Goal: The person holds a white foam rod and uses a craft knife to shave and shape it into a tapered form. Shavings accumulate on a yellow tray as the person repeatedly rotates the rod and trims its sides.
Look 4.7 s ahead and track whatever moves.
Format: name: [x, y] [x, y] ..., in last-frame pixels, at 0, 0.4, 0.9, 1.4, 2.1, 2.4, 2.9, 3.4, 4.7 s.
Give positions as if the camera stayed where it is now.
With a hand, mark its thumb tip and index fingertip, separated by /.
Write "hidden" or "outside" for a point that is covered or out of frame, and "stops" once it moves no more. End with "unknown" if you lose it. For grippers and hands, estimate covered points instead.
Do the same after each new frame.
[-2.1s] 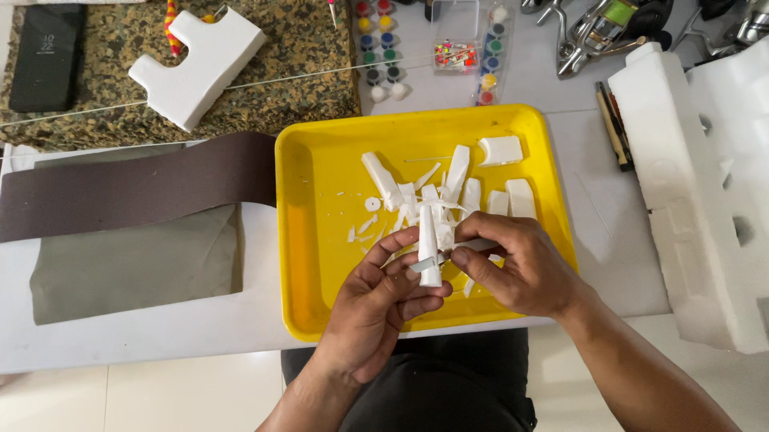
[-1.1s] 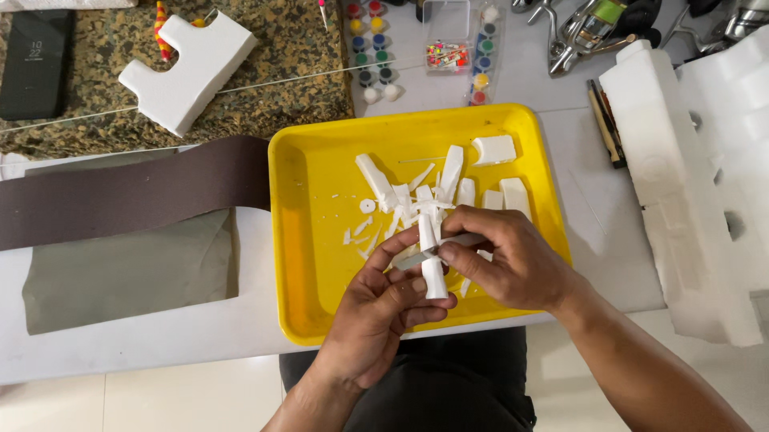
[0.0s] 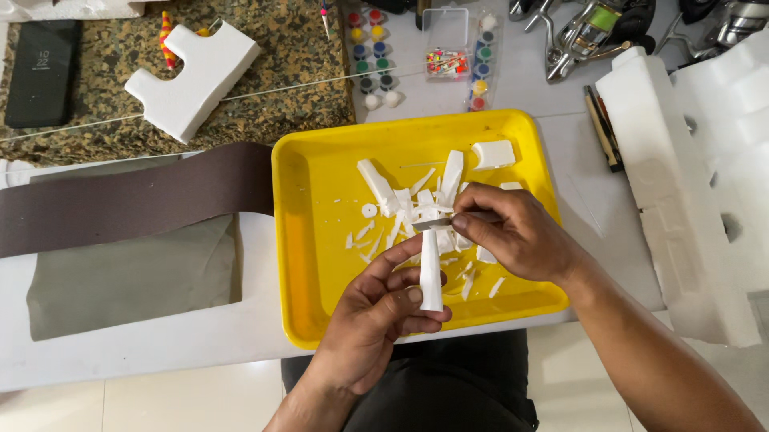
tapered white foam rod: [430, 270] [441, 269] [431, 249] [436, 255] [438, 260] stops
craft knife: [471, 217] [464, 212] [472, 227] [465, 256] [464, 245] [463, 245] [465, 235] [476, 214] [460, 248]
right hand: [456, 221]/[466, 231] [445, 231]/[431, 233] [483, 223]/[472, 226] [452, 266]/[463, 254] [452, 251]/[462, 243] [449, 252]/[461, 248] [453, 239]/[461, 235] [463, 216]/[471, 216] [447, 254]/[458, 249]

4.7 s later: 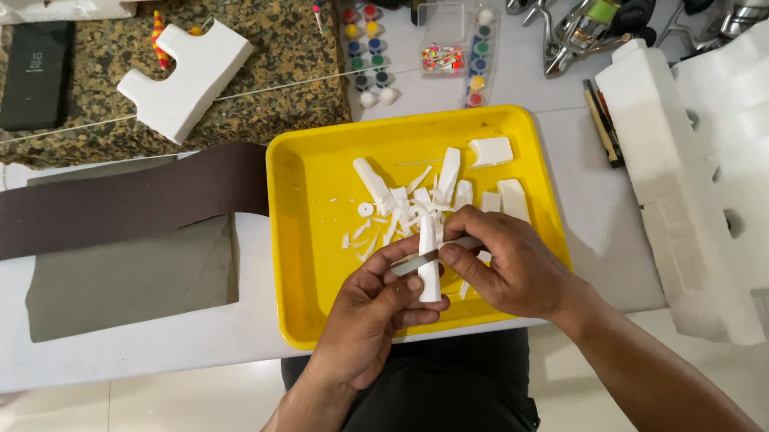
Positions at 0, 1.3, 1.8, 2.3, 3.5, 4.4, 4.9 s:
tapered white foam rod: [429, 260] [427, 265] [430, 266] [431, 253] [425, 243] [432, 246] [429, 248]
craft knife: [457, 246] [471, 210] [468, 204] [481, 217] [460, 277] [460, 257] [457, 254]
left hand: [421, 284]/[422, 246] [421, 287]/[420, 247] [429, 293]/[430, 251] [438, 292]/[433, 245] [415, 263]/[426, 236] [421, 275]/[427, 237] [419, 275]/[424, 238]
right hand: [443, 252]/[455, 247] [463, 208]/[466, 214] [439, 211]/[435, 219] [460, 229]/[435, 199] [449, 287]/[461, 271] [448, 265]/[454, 255] [445, 262]/[449, 251]

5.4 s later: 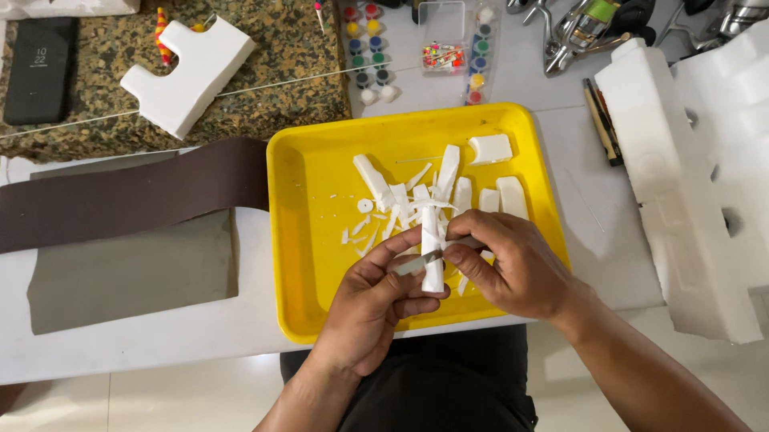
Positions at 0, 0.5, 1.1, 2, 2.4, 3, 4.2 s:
tapered white foam rod: [431, 248] [428, 251] [433, 258] [417, 248] [416, 246] [443, 261] [428, 244]
craft knife: [461, 245] [470, 226] [467, 223] [461, 222] [491, 214] [487, 214] [463, 276]
left hand: [419, 274]/[425, 235] [417, 268]/[423, 235] [420, 274]/[427, 247] [410, 270]/[419, 244] [413, 273]/[411, 241] [425, 281]/[439, 258] [414, 268]/[420, 235]
right hand: [448, 251]/[453, 243] [456, 230]/[465, 226] [452, 226]/[460, 222] [451, 233]/[438, 229] [480, 222]/[482, 211] [454, 226]/[431, 227] [449, 291]/[456, 270]

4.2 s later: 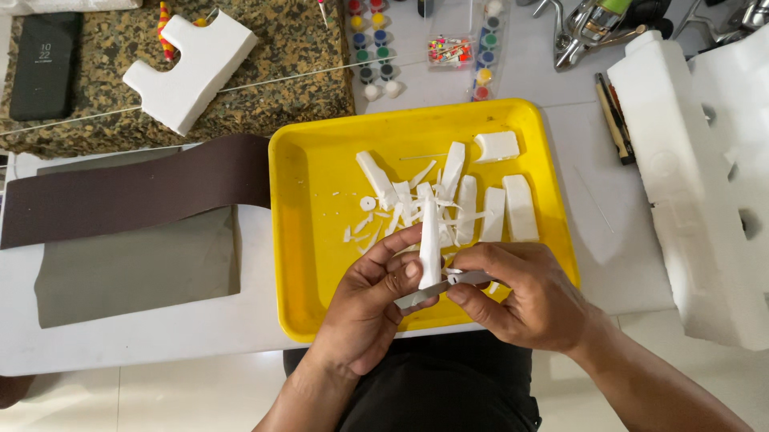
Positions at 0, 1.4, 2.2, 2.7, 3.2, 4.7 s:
craft knife: [466, 277] [472, 243] [467, 242] [463, 244] [466, 232] [455, 255]
left hand: [416, 269]/[423, 234] [421, 273]/[426, 235] [426, 274]/[427, 238] [427, 275]/[423, 230] [429, 278]/[425, 232] [411, 272]/[422, 230]
right hand: [452, 293]/[458, 271] [457, 256]/[462, 241] [451, 253]/[458, 241] [449, 255]/[454, 243] [451, 241]/[458, 234] [442, 266]/[450, 252]

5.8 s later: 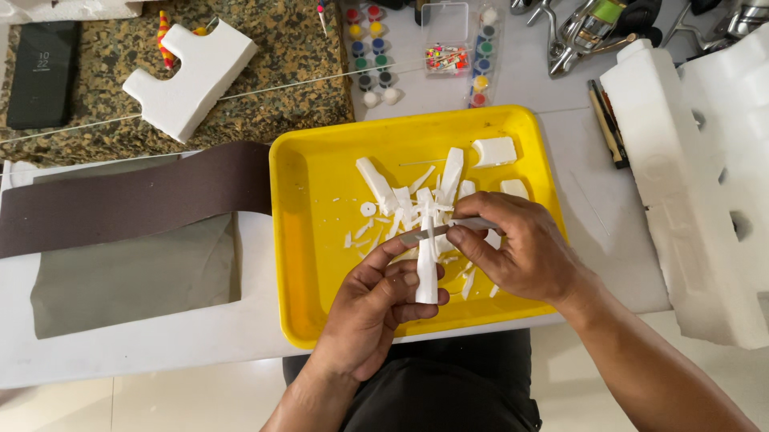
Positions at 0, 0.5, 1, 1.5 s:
craft knife: [466, 223] [469, 215] [459, 241] [463, 234]
right hand: [451, 234]/[458, 220] [454, 221]/[461, 216] [444, 251]/[451, 242] [447, 246]/[453, 233]

